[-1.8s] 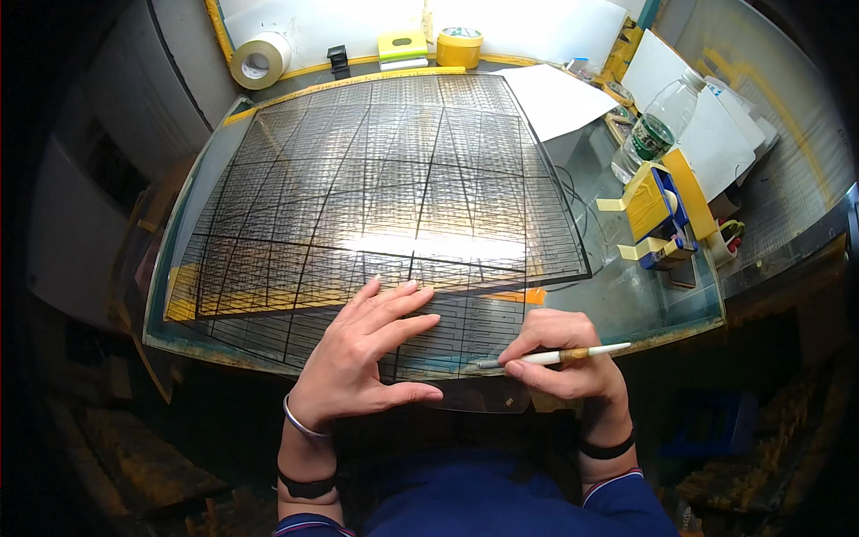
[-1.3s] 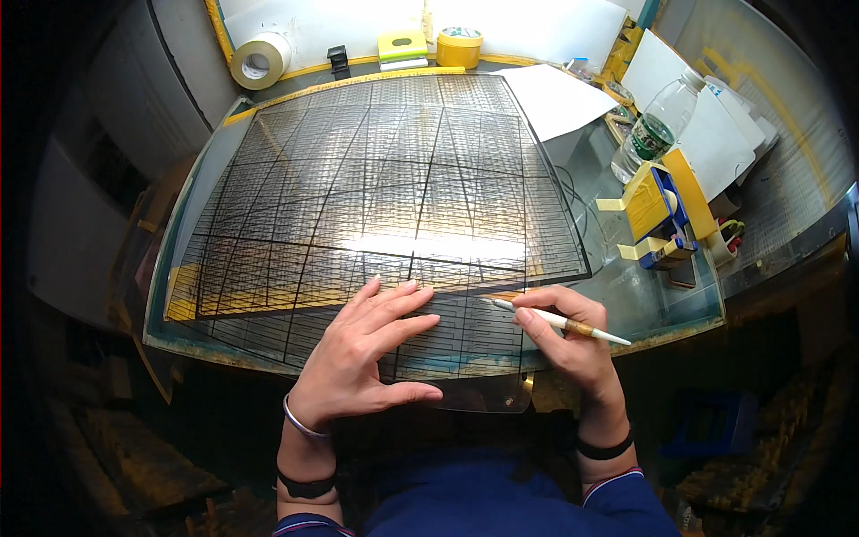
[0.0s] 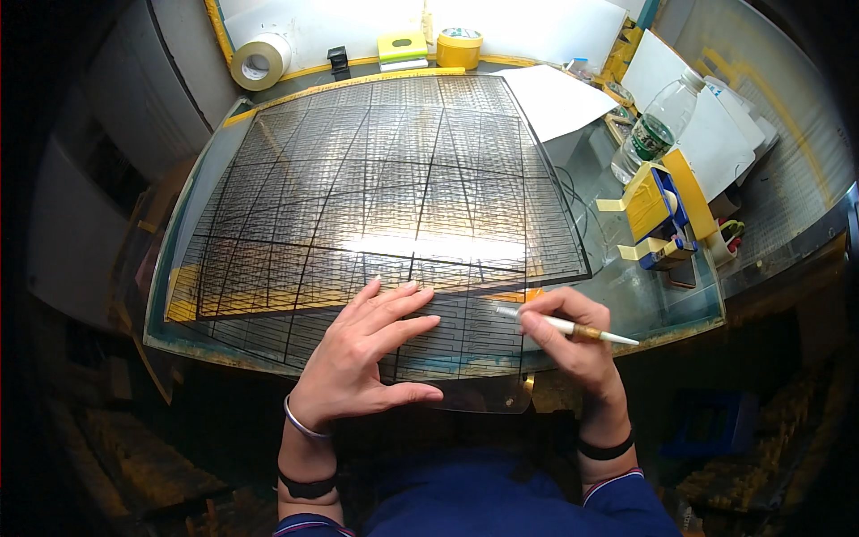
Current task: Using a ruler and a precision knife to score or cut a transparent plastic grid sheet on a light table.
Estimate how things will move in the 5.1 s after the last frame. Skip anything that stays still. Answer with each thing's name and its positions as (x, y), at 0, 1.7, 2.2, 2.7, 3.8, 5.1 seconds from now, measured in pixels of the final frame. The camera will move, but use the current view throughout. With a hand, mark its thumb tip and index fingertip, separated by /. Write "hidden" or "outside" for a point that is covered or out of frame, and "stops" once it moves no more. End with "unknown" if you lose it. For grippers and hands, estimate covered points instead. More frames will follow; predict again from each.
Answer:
white-handled precision knife: (565, 326) (570, 319) (563, 347) (556, 320) (556, 323) (573, 325)
right hand: (521, 325)/(522, 316) (528, 309)/(527, 302) (514, 348)/(524, 346) (518, 314)/(519, 297) (514, 321)/(515, 311) (526, 314)/(533, 308)

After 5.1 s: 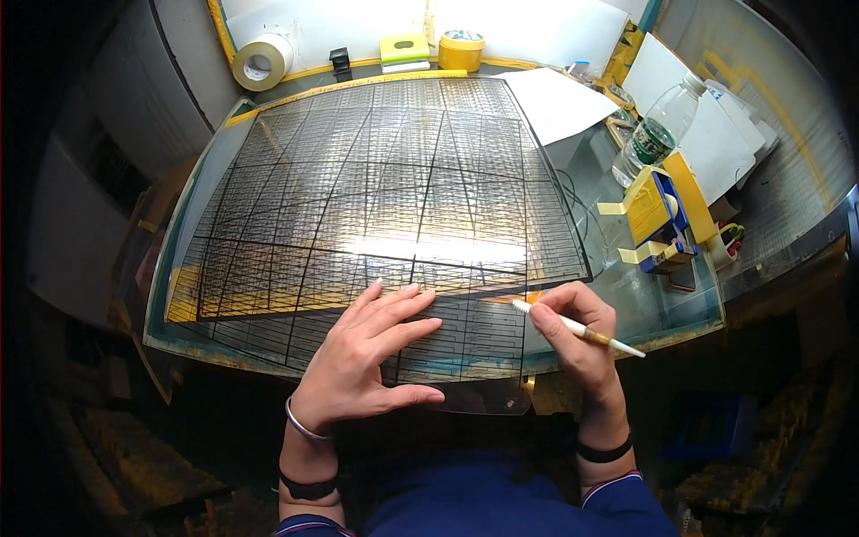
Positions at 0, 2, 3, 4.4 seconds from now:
white-handled precision knife: (574, 328) (558, 340) (569, 346) (561, 320)
right hand: (528, 317)/(534, 311) (516, 335)/(520, 328) (519, 340)/(530, 344) (526, 314)/(528, 292)

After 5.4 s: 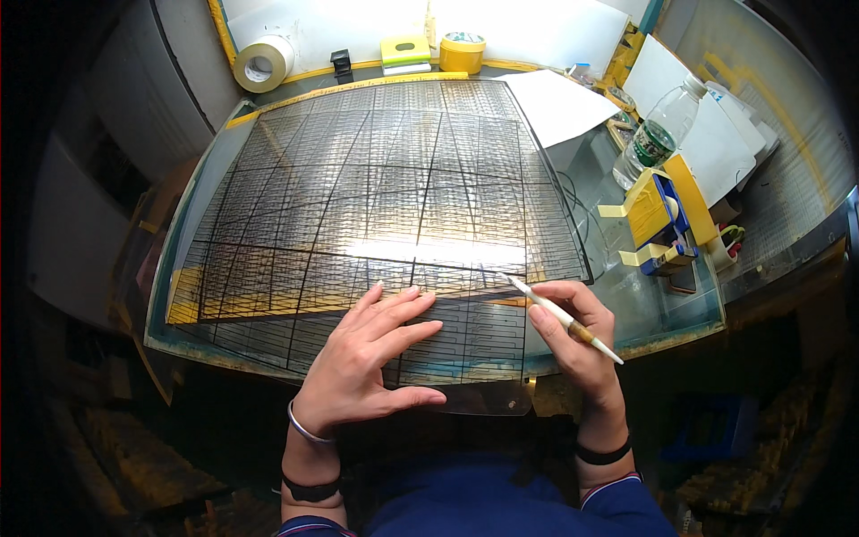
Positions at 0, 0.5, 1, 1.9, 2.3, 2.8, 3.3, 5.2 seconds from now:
white-handled precision knife: (564, 318) (561, 342) (565, 320) (565, 325) (552, 318) (577, 337) (558, 315) (557, 310)
right hand: (529, 312)/(533, 293) (522, 335)/(531, 334) (529, 310)/(529, 294) (528, 315)/(531, 304) (522, 317)/(524, 295) (529, 325)/(540, 328) (526, 312)/(529, 293) (529, 308)/(530, 289)

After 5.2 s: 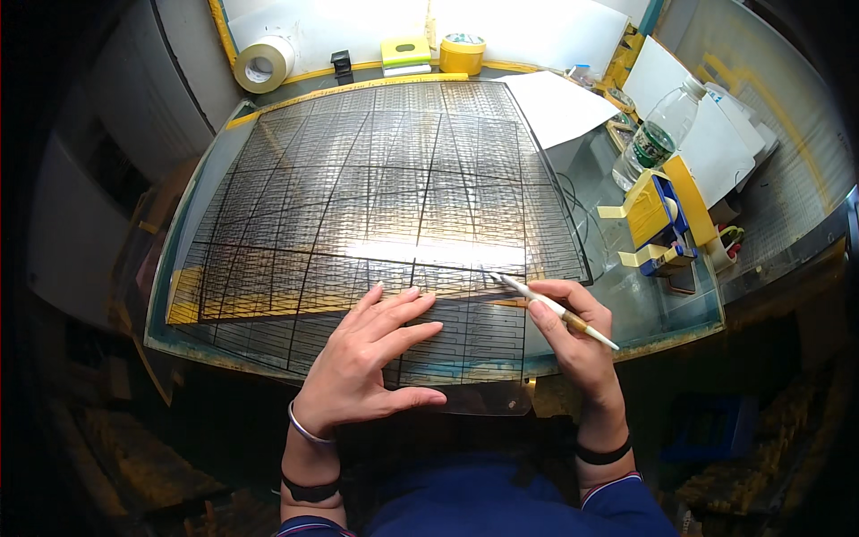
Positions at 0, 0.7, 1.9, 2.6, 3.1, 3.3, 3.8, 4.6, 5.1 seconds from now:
white-handled precision knife: (557, 310) (572, 338) (563, 316) (576, 337) (582, 320) (555, 321) (603, 322) (585, 331) (649, 318)
transparent plastic sheet with black grid: (378, 238) (378, 238) (378, 238) (378, 238) (378, 238) (378, 238) (378, 238) (349, 251) (369, 248)
right hand: (529, 308)/(530, 289) (532, 325)/(538, 329) (529, 309)/(532, 290) (528, 335)/(537, 340) (550, 297)/(540, 277) (520, 310)/(519, 284) (582, 300)/(557, 325) (554, 300)/(544, 317) (628, 283)/(620, 289)

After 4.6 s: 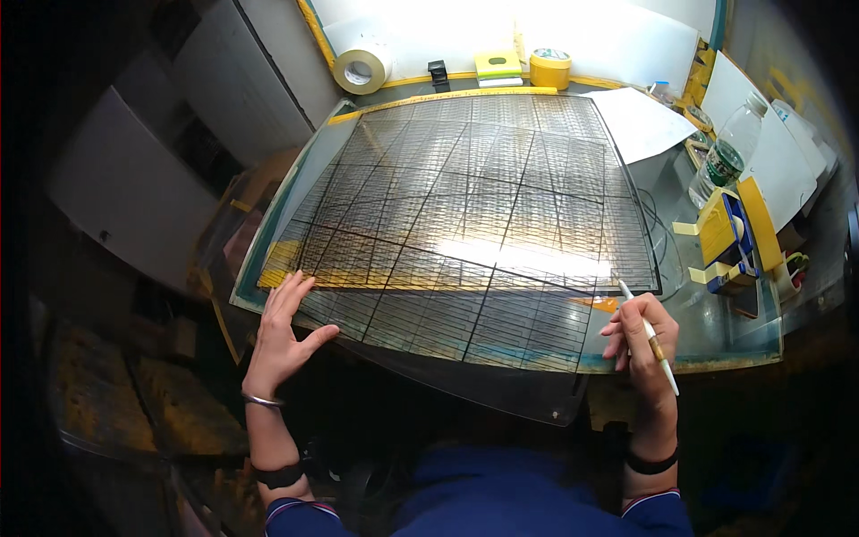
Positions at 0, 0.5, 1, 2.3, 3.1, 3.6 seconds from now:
white-handled precision knife: (650, 337) (710, 333) (698, 320) (685, 321) (683, 331) (689, 340)
transparent plastic sheet with black grid: (443, 244) (462, 243) (457, 243) (443, 196) (468, 142) (487, 135)
left hand: (334, 329)/(310, 279) (362, 374)/(351, 319) (277, 309)/(275, 320) (285, 305)/(282, 275) (276, 306)/(272, 285) (290, 286)/(278, 265)
right hand: (625, 304)/(614, 320) (693, 296)/(686, 302) (669, 294)/(676, 284) (660, 301)/(672, 285) (653, 327)/(655, 315) (654, 321)/(664, 312)

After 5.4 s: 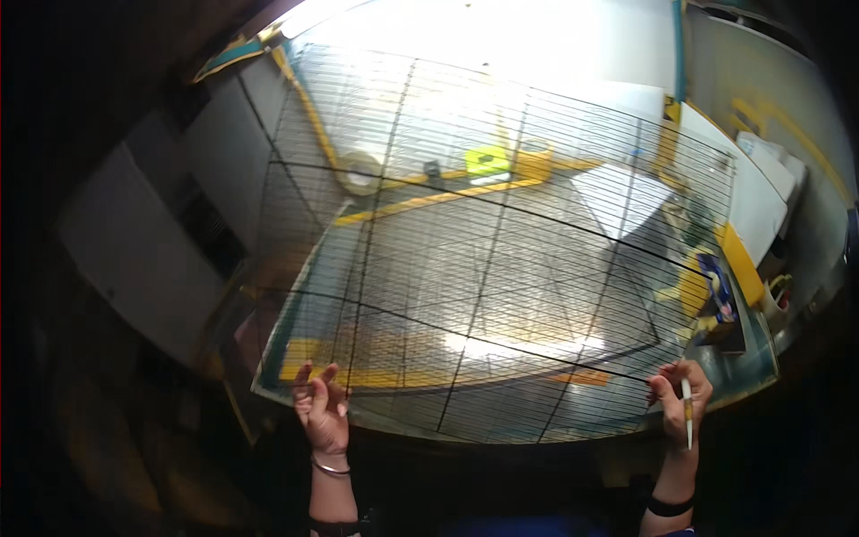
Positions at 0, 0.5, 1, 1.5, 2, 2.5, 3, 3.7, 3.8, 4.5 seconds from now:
white-handled precision knife: (687, 399) (691, 392) (694, 384) (689, 389) (686, 392) (687, 386) (685, 374) (677, 382) (677, 386) (724, 369)
transparent plastic sheet with black grid: (481, 268) (457, 271) (454, 280) (471, 282) (482, 288) (484, 296) (469, 348) (420, 297) (375, 307) (283, 323)
left hand: (315, 381)/(304, 360) (319, 382)/(313, 361) (324, 381)/(318, 357) (316, 381)/(311, 358) (311, 383)/(303, 357) (312, 380)/(305, 355) (319, 388)/(320, 376) (236, 390)/(241, 382) (224, 401)/(226, 391) (273, 395)/(267, 394)
right hand: (653, 377)/(662, 371) (660, 367)/(668, 367) (664, 364)/(670, 366) (658, 369)/(667, 367) (654, 371)/(665, 365) (655, 368)/(663, 363) (656, 355)/(658, 348) (654, 357)/(656, 343) (655, 356)/(656, 345) (706, 348)/(707, 339)

